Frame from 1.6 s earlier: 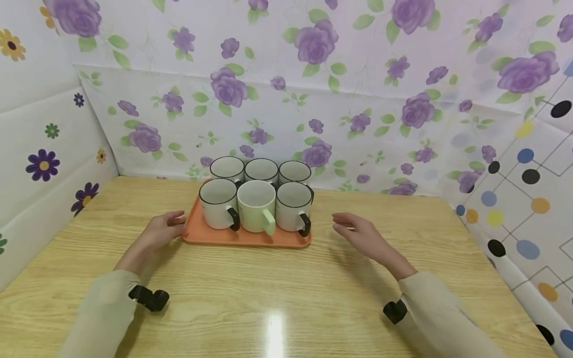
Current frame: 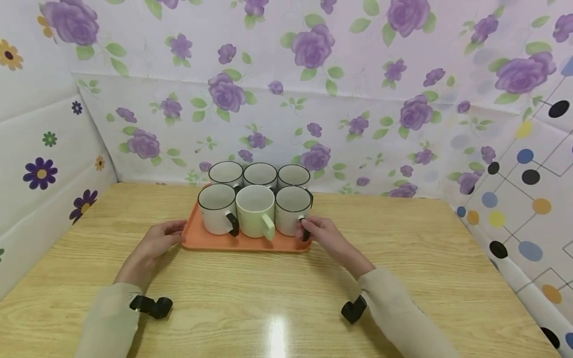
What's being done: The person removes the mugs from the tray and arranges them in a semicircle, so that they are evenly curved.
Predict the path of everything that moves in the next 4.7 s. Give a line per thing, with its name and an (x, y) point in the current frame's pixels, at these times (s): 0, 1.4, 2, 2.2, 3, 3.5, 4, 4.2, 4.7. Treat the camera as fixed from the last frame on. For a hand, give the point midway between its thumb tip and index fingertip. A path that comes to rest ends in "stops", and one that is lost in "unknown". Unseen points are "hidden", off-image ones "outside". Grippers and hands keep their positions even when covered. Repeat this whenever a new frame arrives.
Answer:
white mug with black rim and handle: (292, 211) (304, 210) (324, 201) (333, 198) (343, 188) (338, 191) stops
right hand: (296, 223) (318, 218) (344, 208) (352, 204) (356, 191) (351, 194) (347, 195) (347, 195) (356, 182)

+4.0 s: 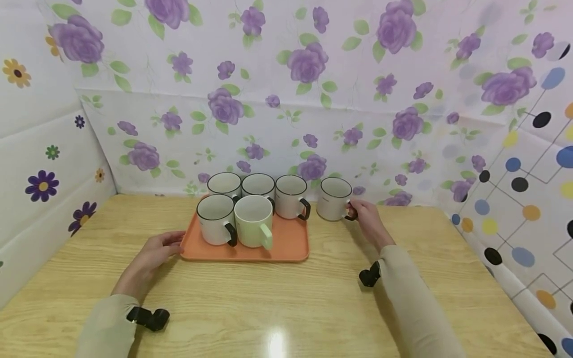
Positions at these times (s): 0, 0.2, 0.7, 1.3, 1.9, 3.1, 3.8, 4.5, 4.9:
light green mug: (253, 221) (253, 221) (253, 221) (253, 221) (253, 221) (255, 222) (262, 226) (292, 204) (332, 178)
right hand: (344, 203) (343, 203) (352, 190) (314, 200) (275, 225) (266, 231) (281, 229) (320, 208) (359, 184)

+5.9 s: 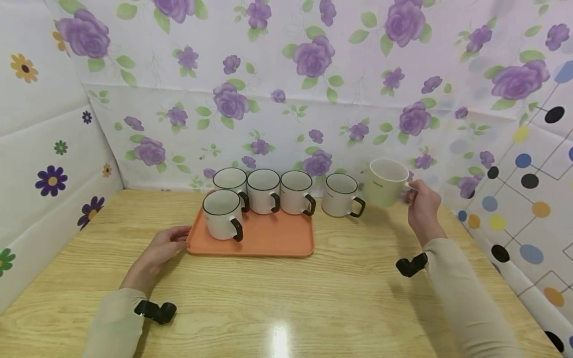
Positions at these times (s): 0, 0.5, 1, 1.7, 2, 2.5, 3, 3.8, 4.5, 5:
light green mug: (385, 183) (379, 197) (375, 203) stops
right hand: (404, 185) (397, 198) (393, 205) (388, 208) (382, 207) (386, 177) (309, 207) (249, 218) (226, 222) (230, 224)

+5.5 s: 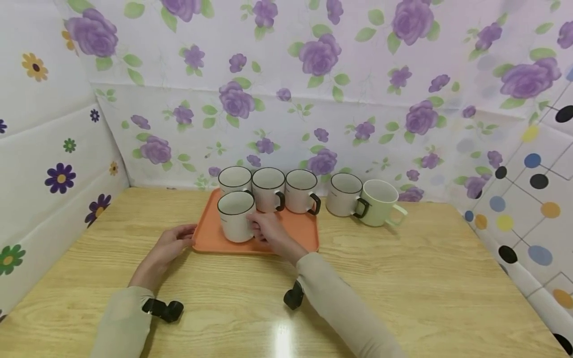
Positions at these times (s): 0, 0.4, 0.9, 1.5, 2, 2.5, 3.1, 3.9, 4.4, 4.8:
white mug with black rim and handle: (237, 216) (255, 220) (304, 196) (397, 173) (436, 184) (426, 205) (415, 214) (409, 220) stops
right hand: (251, 220) (274, 223) (332, 201) (423, 184) (455, 196) (441, 216) (428, 224) (417, 231) (410, 233) (422, 224)

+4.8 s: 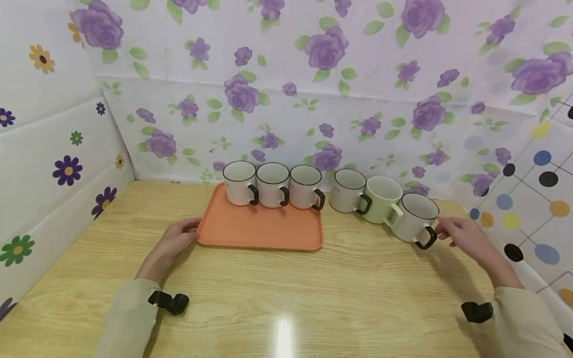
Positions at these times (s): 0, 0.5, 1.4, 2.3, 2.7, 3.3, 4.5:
white mug with black rim and handle: (304, 187) (304, 187) (304, 187) (304, 187) (306, 189) (319, 189) (387, 233)
right hand: (427, 222) (405, 195) (316, 192) (310, 193) (312, 195) (332, 198) (406, 246)

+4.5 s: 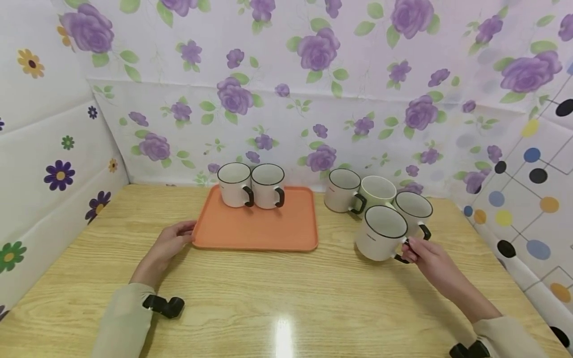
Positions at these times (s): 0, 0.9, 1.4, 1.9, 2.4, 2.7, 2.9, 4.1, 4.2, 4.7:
white mug with black rim and handle: (381, 233) (403, 241) (406, 241) stops
right hand: (399, 244) (421, 252) (423, 251) (426, 249) (431, 241) (430, 211) (408, 189) (283, 187) (280, 187) (274, 190)

